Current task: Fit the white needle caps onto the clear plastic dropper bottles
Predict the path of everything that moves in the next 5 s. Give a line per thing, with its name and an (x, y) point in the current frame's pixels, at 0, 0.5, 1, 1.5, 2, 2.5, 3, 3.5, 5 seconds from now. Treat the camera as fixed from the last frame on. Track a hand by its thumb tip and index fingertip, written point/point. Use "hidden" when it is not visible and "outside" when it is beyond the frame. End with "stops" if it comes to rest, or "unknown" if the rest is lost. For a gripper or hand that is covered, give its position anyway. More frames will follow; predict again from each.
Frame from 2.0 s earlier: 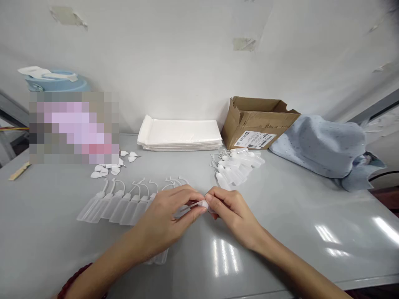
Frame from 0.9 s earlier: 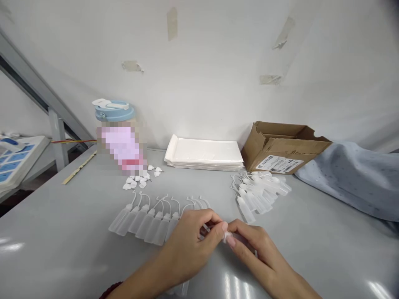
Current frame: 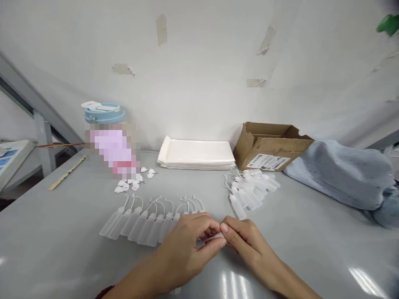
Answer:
clear plastic dropper bottle: (227, 238) (230, 225) (230, 215) (232, 215) (229, 217) (226, 219) (258, 182) (261, 180) hidden
white needle cap: (220, 237) (219, 223) (217, 215) (217, 216) (216, 220) (215, 220) (248, 179) (250, 175) hidden
white needle cap: hidden hidden hidden hidden hidden hidden hidden (152, 173) (182, 191)
left hand: (222, 237)/(223, 244) (219, 226)/(222, 227) (213, 219)/(219, 219) (217, 219)/(219, 220) (219, 220)/(219, 232) (215, 225)/(217, 227) (150, 173)/(153, 173) (153, 178)/(156, 177) (186, 195)/(185, 181)
right hand: (221, 224)/(235, 246) (231, 218)/(224, 225) (236, 211)/(229, 221) (238, 215)/(229, 219) (235, 215)/(225, 217) (232, 209)/(228, 225) (261, 182)/(261, 180) (262, 181)/(262, 179) (204, 236)/(201, 208)

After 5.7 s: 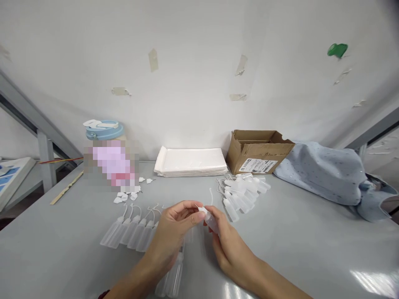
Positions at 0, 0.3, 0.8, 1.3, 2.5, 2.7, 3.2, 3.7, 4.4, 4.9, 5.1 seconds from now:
clear plastic dropper bottle: (212, 223) (214, 221) (217, 222) (218, 225) (219, 227) (222, 223) (215, 231) (213, 234) (217, 243) (236, 203) (237, 198)
white needle cap: (203, 211) (205, 217) (209, 217) (211, 222) (210, 225) (210, 221) (206, 232) (205, 232) (210, 243) (227, 193) (230, 191)
left hand: (205, 212)/(204, 208) (208, 221)/(208, 215) (208, 219)/(210, 224) (207, 225)/(214, 225) (207, 229)/(215, 232) (210, 225)/(213, 235) (210, 236)/(205, 247) (202, 232)/(202, 244) (213, 246)/(207, 259) (152, 183)/(157, 182) (151, 187)/(156, 191)
right hand: (216, 237)/(203, 209) (222, 236)/(207, 209) (219, 233)/(209, 208) (217, 223)/(211, 225) (216, 217)/(212, 224) (216, 223)/(212, 221) (214, 231)/(210, 234) (211, 225)/(211, 231) (214, 233)/(215, 240) (230, 202)/(232, 195) (235, 198)/(232, 189)

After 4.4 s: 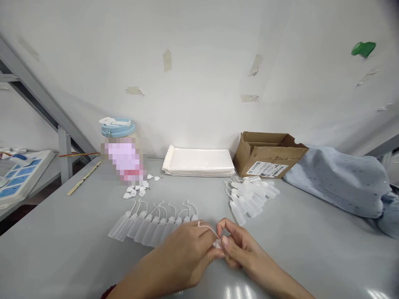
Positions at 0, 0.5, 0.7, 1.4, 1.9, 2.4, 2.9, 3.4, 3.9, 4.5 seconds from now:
clear plastic dropper bottle: (224, 245) (243, 206) (245, 201) (208, 204) (200, 206) (218, 201) (263, 184) hidden hidden hidden
white needle cap: (217, 244) (235, 196) (238, 193) (206, 196) (198, 197) (212, 196) (252, 180) hidden hidden hidden
clear plastic dropper bottle: hidden (194, 229) (194, 229) (194, 229) (194, 229) (194, 229) (194, 229) (194, 229) (200, 226) (213, 226)
white needle cap: hidden hidden hidden (165, 182) (166, 181) (166, 182) (167, 181) (169, 181) (184, 192) (207, 211)
left hand: (220, 247)/(213, 259) (160, 181)/(165, 180) (159, 184)/(163, 188) (168, 183)/(168, 180) (168, 182)/(169, 179) (169, 182)/(169, 180) (171, 183)/(170, 180) (174, 182)/(169, 175) (187, 192)/(184, 189) (208, 212)/(209, 210)
right hand: (222, 234)/(222, 241) (238, 204)/(239, 197) (243, 201)/(240, 192) (202, 254)/(196, 222) (204, 215)/(188, 198) (219, 210)/(209, 202) (258, 179)/(250, 179) (197, 261)/(191, 215) (200, 243)/(193, 213) (218, 241)/(204, 206)

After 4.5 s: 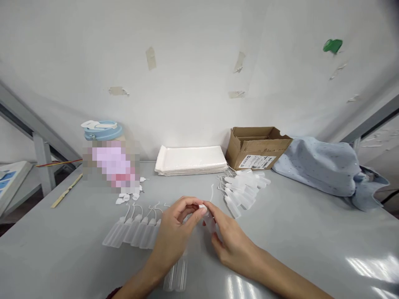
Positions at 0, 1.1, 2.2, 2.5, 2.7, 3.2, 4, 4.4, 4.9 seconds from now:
clear plastic dropper bottle: (209, 221) (214, 215) (217, 217) (214, 220) (214, 225) (208, 228) (216, 236) (248, 174) hidden
white needle cap: (203, 208) (205, 215) (209, 215) (204, 217) (204, 220) (201, 225) (211, 232) (240, 171) hidden
left hand: (204, 208)/(204, 206) (205, 208)/(205, 217) (212, 219)/(211, 225) (207, 211)/(202, 232) (209, 215)/(198, 237) (204, 214)/(191, 239) (212, 229)/(203, 242) (182, 196)/(176, 201) (142, 181)/(142, 186)
right hand: (216, 235)/(200, 203) (226, 228)/(204, 211) (225, 222)/(208, 212) (208, 229)/(206, 196) (202, 237)/(204, 200) (215, 223)/(205, 222) (213, 239)/(206, 236) (242, 175)/(242, 172) (239, 182)/(237, 183)

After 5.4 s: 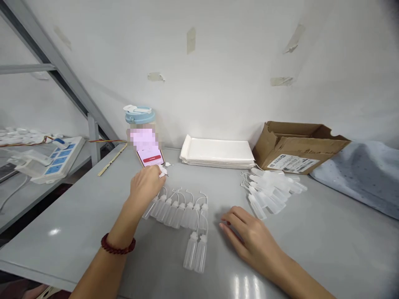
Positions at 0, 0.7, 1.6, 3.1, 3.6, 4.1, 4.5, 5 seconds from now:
clear plastic dropper bottle: (200, 255) (199, 253) (246, 217) (244, 220) (243, 222) (243, 226) (243, 228) (247, 236)
white needle cap: (163, 172) (174, 171) (227, 205) (233, 218) (233, 219) (233, 223) (237, 225) (240, 232)
left hand: (164, 176)/(162, 176) (182, 170)/(178, 174) (230, 207)/(226, 200) (233, 213)/(234, 218) (234, 220)/(236, 221) (237, 221)/(227, 240) (234, 228)/(242, 228) (237, 234)/(238, 245)
right hand: (226, 222)/(221, 224) (195, 274)/(201, 239) (245, 227)/(238, 210) (239, 221)/(237, 224) (240, 213)/(240, 220) (238, 221)/(239, 225) (242, 212)/(241, 211) (242, 215)/(239, 216)

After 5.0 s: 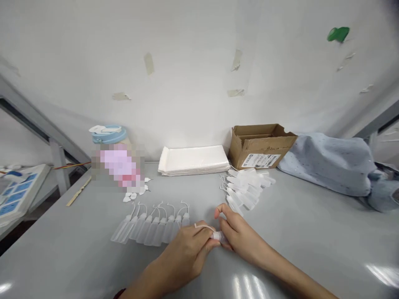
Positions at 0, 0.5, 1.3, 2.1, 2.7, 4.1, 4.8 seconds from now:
clear plastic dropper bottle: (223, 238) (218, 235) (218, 226) (255, 185) hidden hidden hidden
white needle cap: (216, 236) (212, 235) (211, 225) (245, 178) hidden hidden hidden
clear plastic dropper bottle: (175, 272) (175, 272) (175, 272) (175, 272) (175, 272) (199, 239) (202, 225)
white needle cap: hidden hidden hidden hidden (145, 186) (186, 203) (198, 210)
left hand: (213, 239)/(216, 249) (215, 227)/(211, 252) (204, 225)/(209, 227) (143, 185)/(143, 185) (144, 189)/(148, 184) (188, 203)/(189, 208) (198, 210)/(199, 217)
right hand: (218, 219)/(215, 220) (213, 218)/(210, 219) (216, 213)/(224, 232) (250, 186)/(245, 180) (202, 254)/(192, 250) (191, 253)/(201, 223) (199, 241)/(200, 214)

